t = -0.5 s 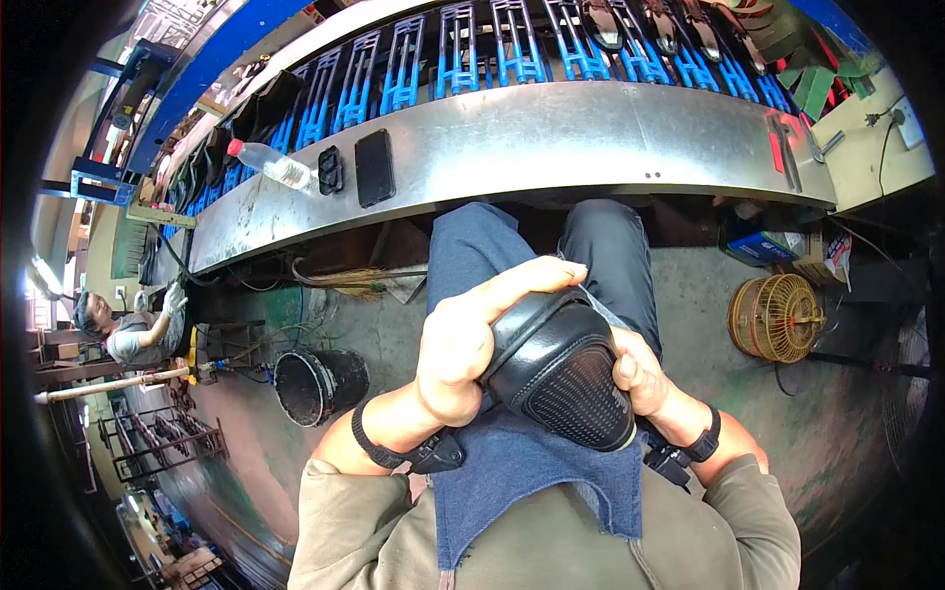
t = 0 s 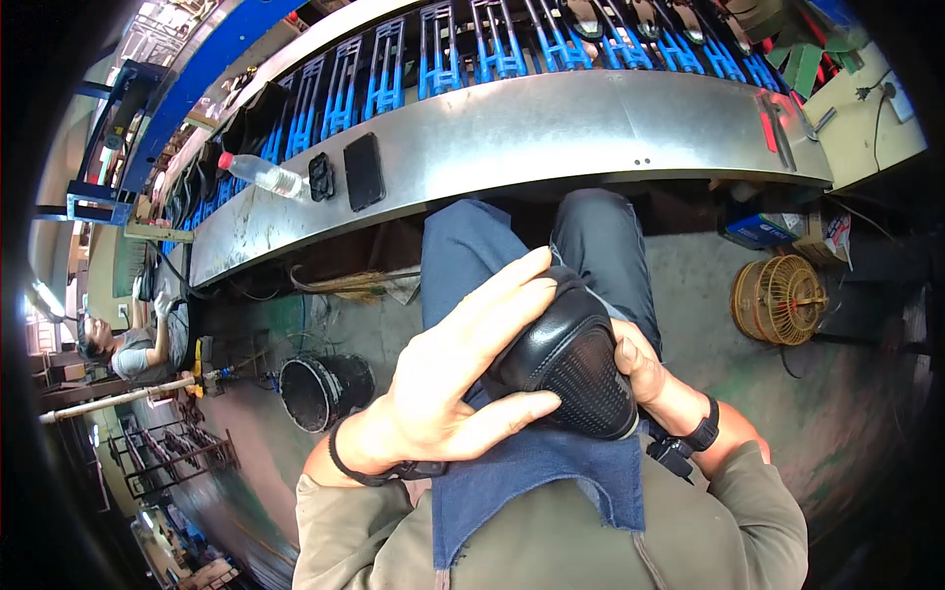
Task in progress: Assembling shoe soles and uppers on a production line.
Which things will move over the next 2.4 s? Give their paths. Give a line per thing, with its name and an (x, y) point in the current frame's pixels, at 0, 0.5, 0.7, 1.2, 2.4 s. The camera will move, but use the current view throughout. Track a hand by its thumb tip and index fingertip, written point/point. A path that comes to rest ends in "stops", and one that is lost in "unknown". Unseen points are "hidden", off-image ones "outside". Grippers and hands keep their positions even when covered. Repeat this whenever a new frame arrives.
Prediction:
black leather shoe with sole: (564, 358) (608, 303) (632, 310) (633, 313) (504, 316)
left hand: (539, 391)/(542, 277) (608, 349)/(554, 228) (627, 345)/(597, 209) (586, 308)/(603, 211) (497, 319)/(459, 199)
right hand: (625, 350)/(554, 327) (657, 302)/(582, 295) (672, 275)/(600, 259) (671, 279)/(585, 286) (515, 333)/(519, 201)

